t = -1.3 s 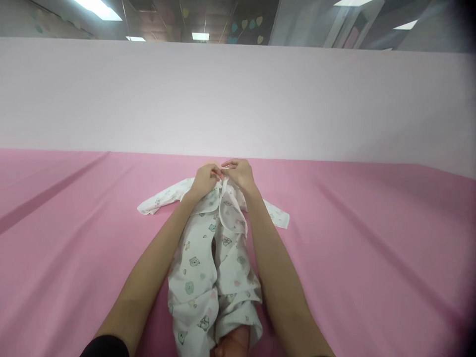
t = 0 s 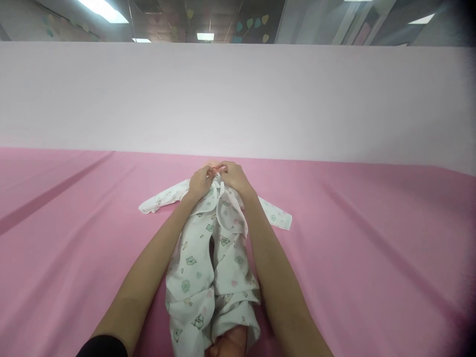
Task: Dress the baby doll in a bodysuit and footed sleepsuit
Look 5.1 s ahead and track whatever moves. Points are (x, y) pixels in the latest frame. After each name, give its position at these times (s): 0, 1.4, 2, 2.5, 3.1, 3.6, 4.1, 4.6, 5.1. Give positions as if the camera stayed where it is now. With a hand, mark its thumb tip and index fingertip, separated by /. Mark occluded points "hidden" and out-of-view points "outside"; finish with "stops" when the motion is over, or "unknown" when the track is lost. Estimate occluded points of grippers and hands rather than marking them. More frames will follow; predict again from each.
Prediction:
left hand: (213, 175)/(215, 174) (211, 177)/(214, 170) (214, 191)/(219, 187) (217, 187)/(221, 190) (219, 183)/(220, 185) (218, 184)/(216, 175) (214, 180)/(214, 167) (214, 220)/(207, 210) (211, 214)/(217, 215)
right hand: (225, 175)/(214, 169) (220, 175)/(224, 166) (226, 186)/(220, 181) (228, 184)/(221, 177) (227, 183)/(219, 175) (225, 186)/(215, 179) (231, 179)/(229, 175) (222, 203)/(227, 202) (224, 195)/(234, 195)

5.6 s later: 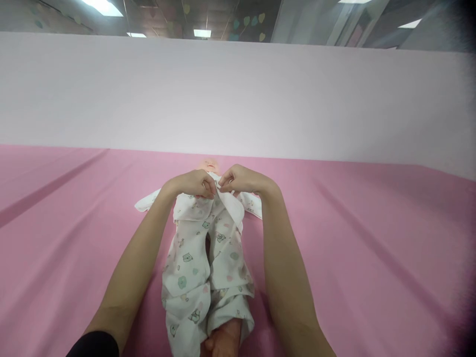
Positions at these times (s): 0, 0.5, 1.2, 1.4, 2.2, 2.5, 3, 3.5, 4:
left hand: (213, 199)/(216, 198) (213, 193)/(211, 182) (214, 192)/(211, 184) (210, 194)/(208, 186) (205, 214)/(208, 201) (193, 237)/(200, 218) (184, 246)/(190, 233) (182, 246)/(190, 241) (183, 247)/(190, 242)
right hand: (222, 193)/(221, 193) (219, 193)/(219, 195) (214, 200)/(216, 198) (214, 199)/(216, 199) (212, 206)/(213, 200) (211, 237)/(212, 217) (242, 227)/(236, 224) (240, 232)/(233, 232) (239, 232)/(233, 234)

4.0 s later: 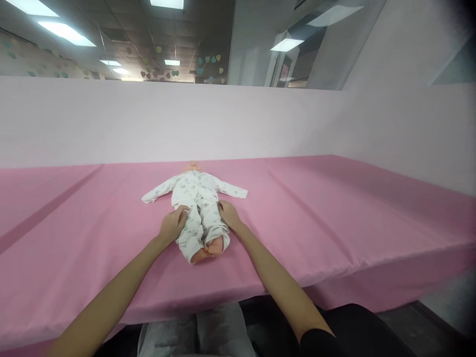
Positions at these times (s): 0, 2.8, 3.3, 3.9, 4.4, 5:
right hand: (219, 204)/(216, 208) (218, 210)/(213, 208) (219, 211)/(214, 207) (223, 202)/(219, 202) (203, 170)/(198, 172) (200, 172)/(198, 173)

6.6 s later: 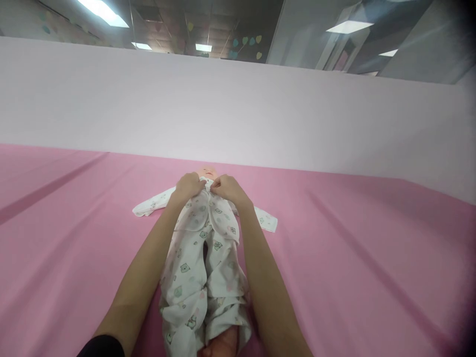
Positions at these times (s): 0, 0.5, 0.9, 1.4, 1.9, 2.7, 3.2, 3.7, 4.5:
white patterned baby shirt: (207, 209) (209, 209) (208, 209) (207, 212) (207, 210) (208, 209) (226, 198) (236, 205) (234, 207)
white patterned baby pants: (204, 284) (204, 284) (204, 284) (204, 284) (204, 284) (204, 284) (204, 284) (204, 284) (202, 272)
left hand: (205, 182)/(201, 189) (209, 186)/(203, 190) (212, 183)/(207, 188) (207, 208)/(205, 209) (204, 203)/(208, 207) (202, 194)/(201, 196) (200, 193)/(202, 191) (175, 185)/(177, 180) (207, 198)/(204, 190)
right hand: (215, 191)/(211, 193) (216, 190)/(214, 192) (217, 187)/(217, 192) (216, 208)/(217, 207) (216, 205)/(218, 206) (212, 192)/(214, 197) unknown

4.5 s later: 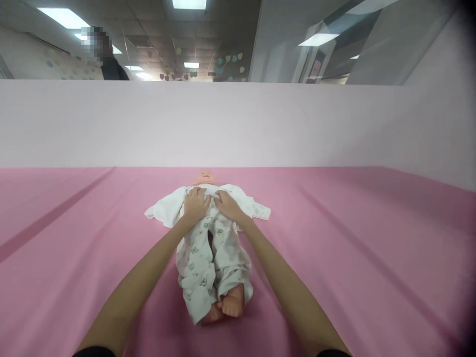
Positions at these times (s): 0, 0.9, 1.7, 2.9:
white patterned baby pants: (212, 253) (218, 290) (232, 293) (236, 321)
left hand: (209, 196)/(207, 190) (200, 240)/(189, 219) (217, 292)/(213, 251) (231, 343)/(237, 347)
right hand: (221, 194)/(217, 191) (230, 229)/(232, 226) (235, 232)/(233, 234) (242, 320)/(246, 301)

